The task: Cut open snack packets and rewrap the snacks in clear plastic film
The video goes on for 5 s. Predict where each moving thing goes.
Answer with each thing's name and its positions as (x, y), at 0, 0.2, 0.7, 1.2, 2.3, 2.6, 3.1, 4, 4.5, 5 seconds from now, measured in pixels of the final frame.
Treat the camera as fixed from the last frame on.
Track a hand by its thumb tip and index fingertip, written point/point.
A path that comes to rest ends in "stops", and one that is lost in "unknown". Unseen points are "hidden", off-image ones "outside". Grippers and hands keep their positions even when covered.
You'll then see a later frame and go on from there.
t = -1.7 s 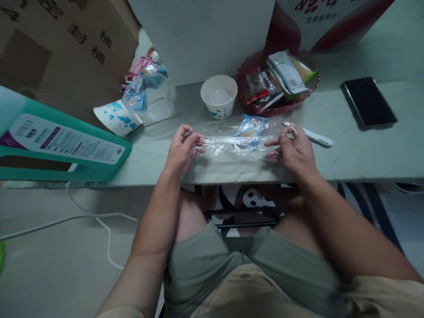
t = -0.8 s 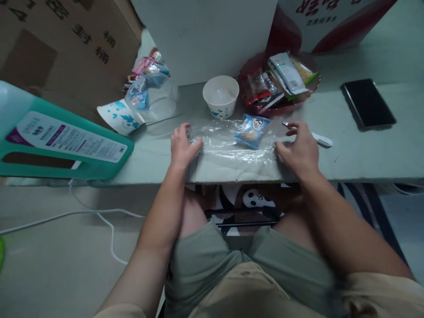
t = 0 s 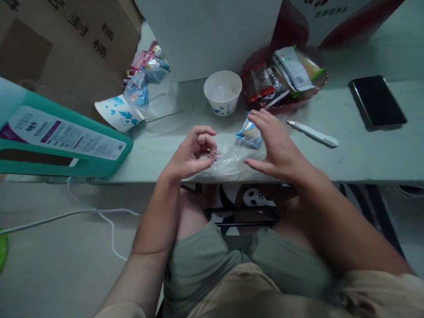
clear plastic film sheet: (229, 161) (227, 172) (245, 158) (252, 136) (244, 153) (248, 142) (246, 148) (252, 143) (220, 77) hidden
left hand: (218, 164)/(214, 136) (211, 169)/(201, 130) (231, 144)/(233, 141) (240, 143)/(240, 138) (233, 144)/(226, 121) (239, 143)/(238, 139) (222, 131)/(226, 141) (254, 153)/(254, 137) (218, 90)/(217, 83) (237, 90)/(239, 84)
right hand: (245, 160)/(240, 128) (240, 166)/(245, 167) (250, 139)/(257, 142) (254, 137)/(250, 132) (253, 151)/(260, 121) (256, 139)/(263, 136) (271, 143)/(266, 144) (258, 147)/(260, 130) (261, 137)/(260, 130) (266, 131)/(263, 128)

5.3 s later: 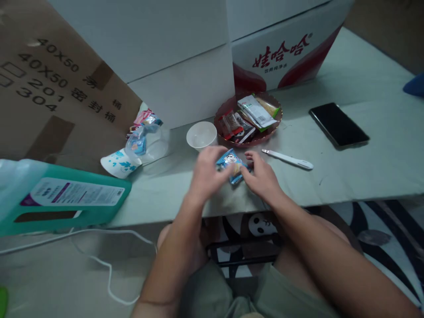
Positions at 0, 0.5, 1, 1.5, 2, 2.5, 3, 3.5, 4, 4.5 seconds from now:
blue snack packet: (232, 165) (213, 168) (215, 167) (212, 169) (221, 176) (223, 175) (223, 172) (226, 173) (223, 174) (224, 181)
clear plastic film sheet: hidden hidden hidden hidden (206, 168) (206, 170) (205, 171) (207, 175) (206, 178) (225, 194)
white utility knife: (288, 159) (279, 156) (272, 156) (251, 163) stops
left hand: (225, 161)/(223, 148) (206, 170)/(208, 163) (213, 170)/(208, 161) (212, 172)/(206, 159) (201, 160)/(203, 161) (194, 161)/(195, 158) (202, 170)/(201, 165) (200, 172)/(196, 189) (196, 172)/(195, 175) (215, 185)/(212, 173)
right hand: (241, 166)/(241, 158) (274, 161)/(272, 152) (274, 164)/(270, 161) (258, 167)/(256, 165) (229, 185)/(224, 171) (238, 171)/(232, 174) (250, 166)/(245, 153) (247, 166)/(241, 153) (232, 179)/(228, 181) (240, 195)/(230, 189)

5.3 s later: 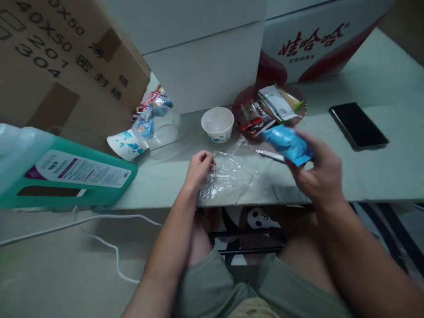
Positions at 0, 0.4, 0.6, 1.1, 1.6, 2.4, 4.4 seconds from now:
blue snack packet: (289, 145) (270, 108) stops
clear plastic film sheet: (229, 175) (230, 177) (226, 172) (232, 170) (241, 172) (244, 183) (242, 164)
left hand: (213, 156)/(212, 160) (219, 158)/(218, 162) (211, 154)/(210, 159) (224, 170)/(219, 148) (208, 159)/(213, 162) (212, 168)/(210, 167) (204, 158)/(202, 154)
right hand: (281, 151)/(285, 128) (247, 163)/(240, 152) (241, 186)/(227, 177) (248, 188)/(232, 174) (262, 161)/(257, 151) (275, 153)/(272, 158) (276, 144)/(279, 153)

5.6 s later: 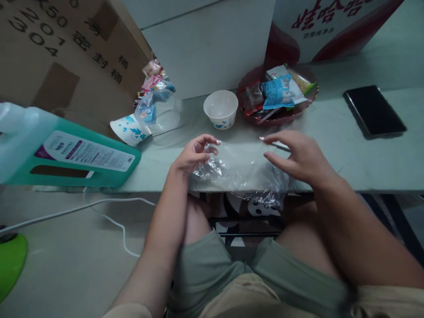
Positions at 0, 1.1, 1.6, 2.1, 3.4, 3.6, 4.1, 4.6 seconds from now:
clear plastic film sheet: (242, 172) (246, 143) (243, 144) (239, 145) (235, 145) (235, 147) (228, 153) (207, 82)
left hand: (214, 158)/(214, 144) (185, 131)/(184, 118) (226, 144)/(212, 124) (222, 153)/(223, 151) (219, 147)/(218, 137) (222, 157)/(224, 135) (212, 146)/(214, 146) (201, 129)/(202, 134)
right hand: (260, 157)/(257, 147) (251, 148)/(256, 147) (253, 148)/(266, 122) (258, 149)/(256, 149) (254, 145)/(252, 141) (248, 153)/(246, 135) (232, 158)/(238, 150) (205, 77)/(216, 71)

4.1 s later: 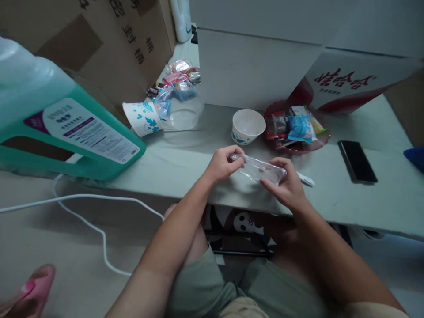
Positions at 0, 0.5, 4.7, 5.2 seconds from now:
clear plastic film sheet: (258, 170) (261, 102) hidden hidden
blue snack packet: (184, 91) (184, 91) hidden (174, 86)
left hand: (245, 159)/(244, 159) (239, 141)/(235, 145) (200, 125)/(199, 130) (201, 124)/(200, 128)
right hand: (262, 175)/(268, 169) (262, 97)/(277, 96) unknown

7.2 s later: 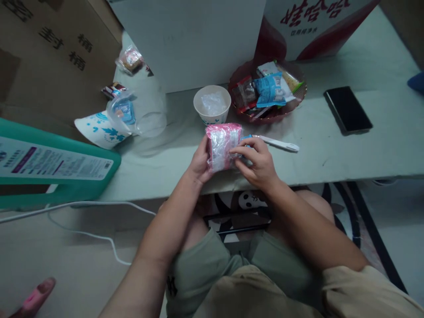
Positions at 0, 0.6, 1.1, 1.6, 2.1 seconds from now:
white utility knife: (277, 143) (269, 141) (278, 134) (242, 143) (254, 149)
pink snack packet: (223, 146) (220, 136) (235, 143) (232, 138) (190, 124)
left hand: (211, 129)/(226, 135) (216, 140)/(209, 123) (238, 147)/(232, 136) (236, 148)/(225, 135) (193, 132)/(181, 117)
right hand: (236, 156)/(227, 152) (271, 145)/(271, 135) (279, 142)/(278, 142) (243, 151)/(242, 157) (254, 154)/(253, 156)

